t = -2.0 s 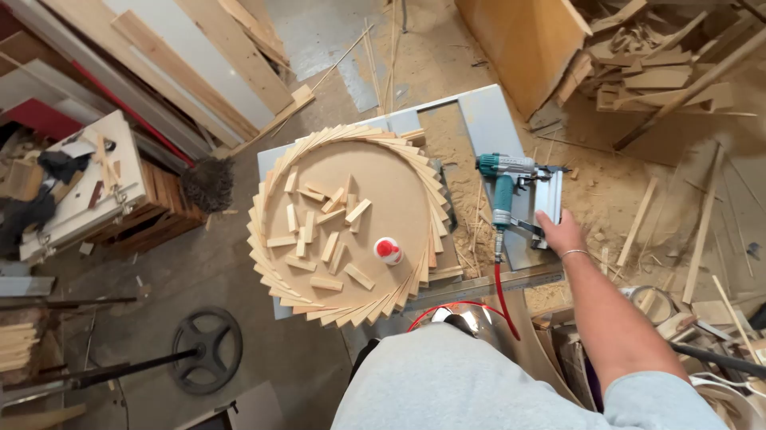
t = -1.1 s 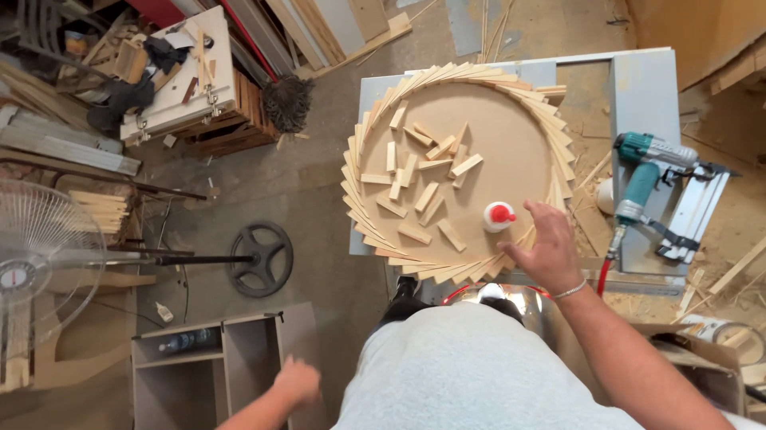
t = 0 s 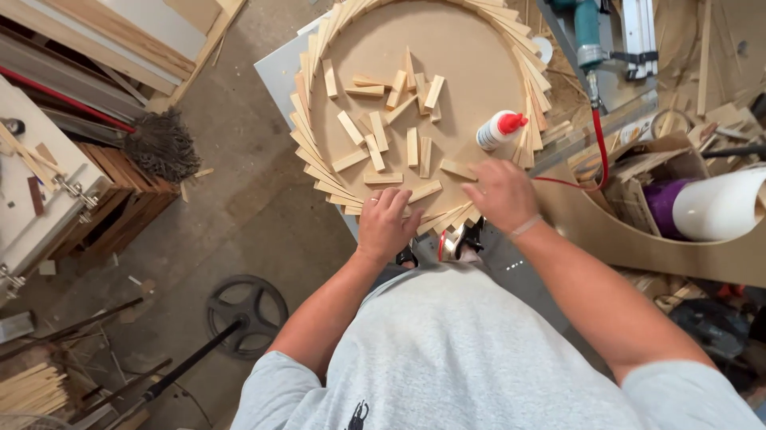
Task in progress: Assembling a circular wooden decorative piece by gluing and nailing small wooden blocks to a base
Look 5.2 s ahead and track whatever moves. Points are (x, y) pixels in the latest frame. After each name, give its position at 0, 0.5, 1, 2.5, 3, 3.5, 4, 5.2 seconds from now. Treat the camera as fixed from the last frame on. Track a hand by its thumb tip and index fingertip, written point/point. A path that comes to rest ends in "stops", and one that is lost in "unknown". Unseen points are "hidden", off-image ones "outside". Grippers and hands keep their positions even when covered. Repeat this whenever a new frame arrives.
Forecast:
small wooden wedge block: (460, 170) (521, 194) (499, 210) (513, 204) (510, 207) (509, 195) (502, 205) (505, 205)
left hand: (417, 212)/(410, 197) (435, 238)/(429, 216) (480, 217)/(475, 208) (502, 197)/(488, 186) (499, 201)/(488, 185) (499, 201)/(487, 185) (500, 201)/(485, 189) (494, 200)/(479, 187)
right hand: (463, 184)/(472, 168) (521, 199)/(516, 191) (503, 208)/(503, 203) (514, 211)/(517, 206) (519, 208)/(516, 198) (518, 190)/(516, 187) (510, 208)/(503, 213) (494, 223)/(486, 211)

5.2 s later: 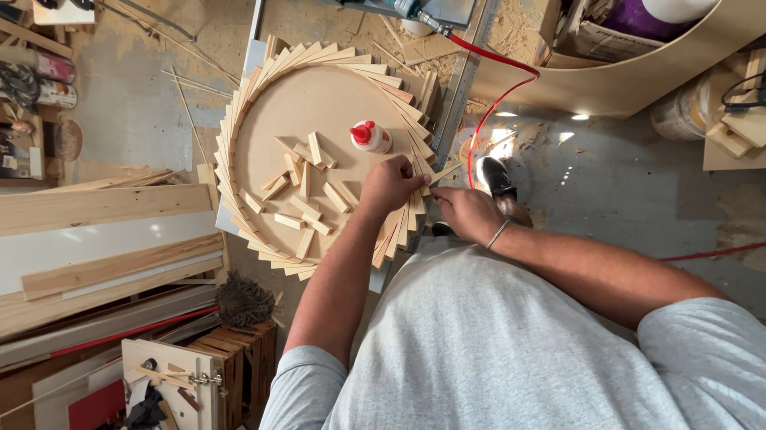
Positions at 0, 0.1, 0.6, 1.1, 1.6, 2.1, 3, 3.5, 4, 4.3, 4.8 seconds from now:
right hand: (439, 200)/(430, 193) (439, 202)/(433, 197) (445, 223)/(440, 207) (444, 221)/(441, 202) (449, 222)/(435, 195) (450, 221)/(445, 204) (438, 178)/(440, 178) (447, 199)/(433, 185) (446, 226)/(429, 202) (446, 246)/(430, 221) (443, 229)/(434, 205)

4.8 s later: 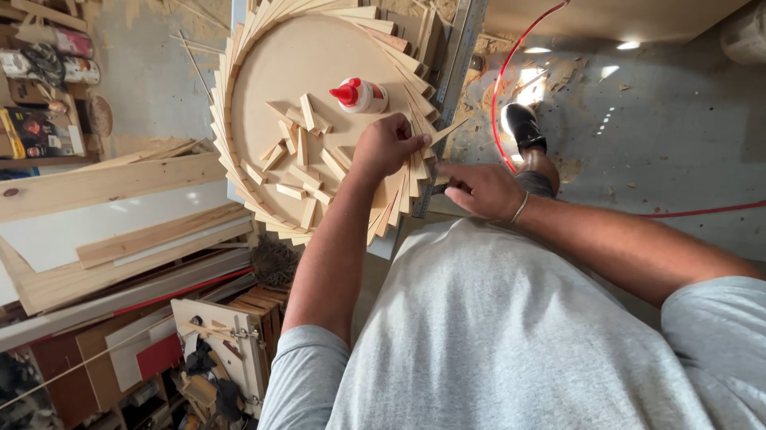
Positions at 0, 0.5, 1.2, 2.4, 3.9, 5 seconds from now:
small wooden wedge block: (445, 131) (444, 135) (445, 136) (449, 123) (462, 96) (458, 117)
left hand: (425, 142)/(406, 143) (425, 143)/(406, 146) (425, 144)/(406, 146) (429, 144)/(411, 144) (415, 106)/(401, 130) (414, 121)/(403, 132)
right hand: (447, 192)/(436, 166) (446, 176)/(434, 152) (448, 169)/(434, 153) (446, 123)/(450, 121) (457, 97)/(458, 93) (457, 117)/(460, 117)

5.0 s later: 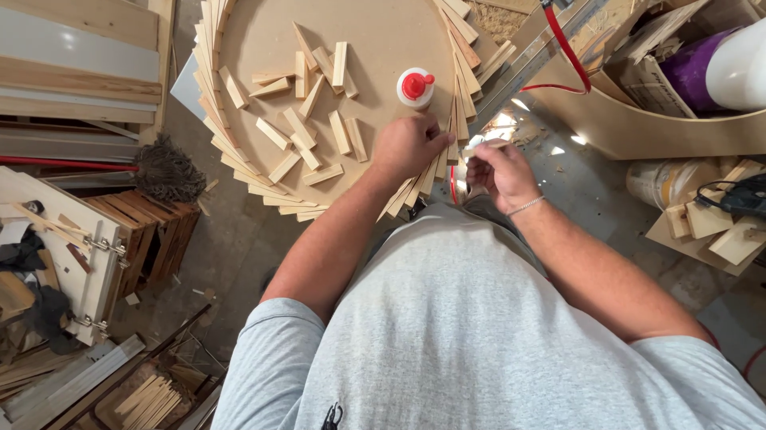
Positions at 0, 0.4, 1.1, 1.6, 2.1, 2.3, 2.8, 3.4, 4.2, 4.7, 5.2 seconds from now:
small wooden wedge block: (476, 150) (476, 164) (465, 161) (471, 179) (464, 183) (463, 184) (458, 180) (456, 183) (440, 202) (441, 198) (423, 213)
small wooden wedge block: (357, 140) (357, 140) (357, 140) (357, 140) (357, 140) (357, 140) (357, 140) (351, 139) (432, 171) stops
left hand: (449, 140)/(431, 142) (454, 163)/(434, 146) (446, 163)/(433, 148) (443, 162)/(434, 148) (441, 172)/(432, 148) (434, 177)/(432, 147) (403, 151)/(393, 134) (384, 156)/(374, 153) (408, 182)/(404, 155) (392, 193)/(386, 184) (360, 221)/(354, 222)
right hand: (476, 151)/(477, 152) (468, 164)/(470, 162) (467, 161)/(470, 162) (455, 181)/(455, 179) (449, 181)/(451, 183) (448, 182)/(452, 183) (451, 180)/(455, 178) (448, 180)/(454, 183) (451, 205)/(447, 209) (439, 196)/(440, 205) (428, 222)/(430, 229)

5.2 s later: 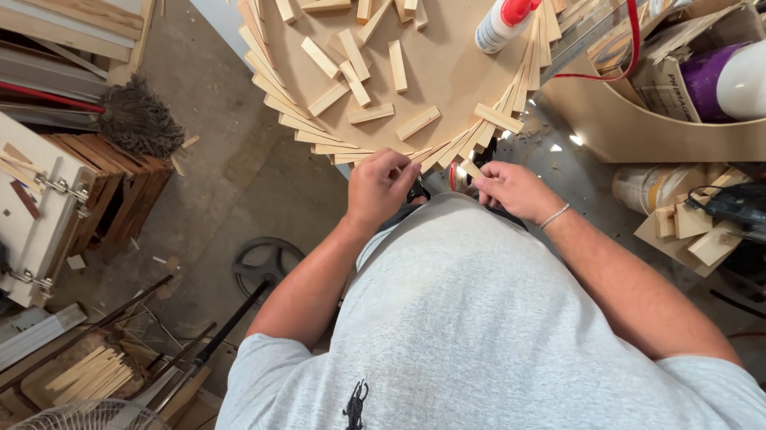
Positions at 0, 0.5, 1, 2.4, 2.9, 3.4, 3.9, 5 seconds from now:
small wooden wedge block: (473, 170) (467, 163) (464, 168) (426, 189) (428, 183) (413, 194) (414, 195) (420, 154)
left hand: (418, 165)/(410, 166) (425, 202)/(421, 200) (461, 186)/(460, 182) (431, 196)/(430, 190) (427, 184)/(424, 179) (422, 202)/(410, 190) (419, 207)/(408, 187) (387, 182)/(394, 180)
right hand: (479, 179)/(477, 187) (472, 167)/(475, 180) (467, 171)/(471, 186) (459, 201)/(450, 194) (447, 174)/(439, 158) (446, 180)/(435, 156) (433, 197)/(417, 174) (423, 165)/(424, 155)

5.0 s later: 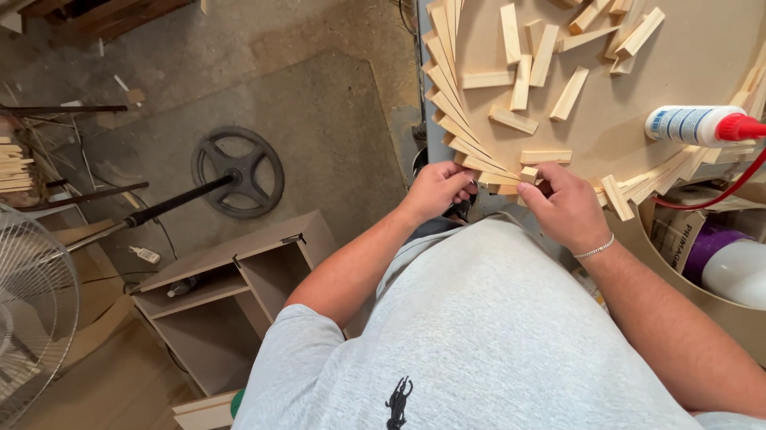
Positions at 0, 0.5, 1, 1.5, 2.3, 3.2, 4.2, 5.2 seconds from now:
small wooden wedge block: (528, 176) (540, 194) (540, 193) (538, 190) (542, 189) (541, 187) (548, 186) (552, 183)
left hand: (471, 177)/(474, 178) (466, 197)/(475, 196) (427, 149)/(440, 141) (432, 118)/(431, 117) (426, 63)/(427, 67) (411, 35)/(424, 46) (443, 8)/(447, 9) outside
right hand: (525, 188)/(529, 179) (534, 205)/(549, 213) (534, 202)/(546, 213) (533, 199)/(537, 193) (536, 198)/(542, 195) (535, 195)/(548, 203) (540, 196)/(552, 205) (548, 181)/(552, 198)

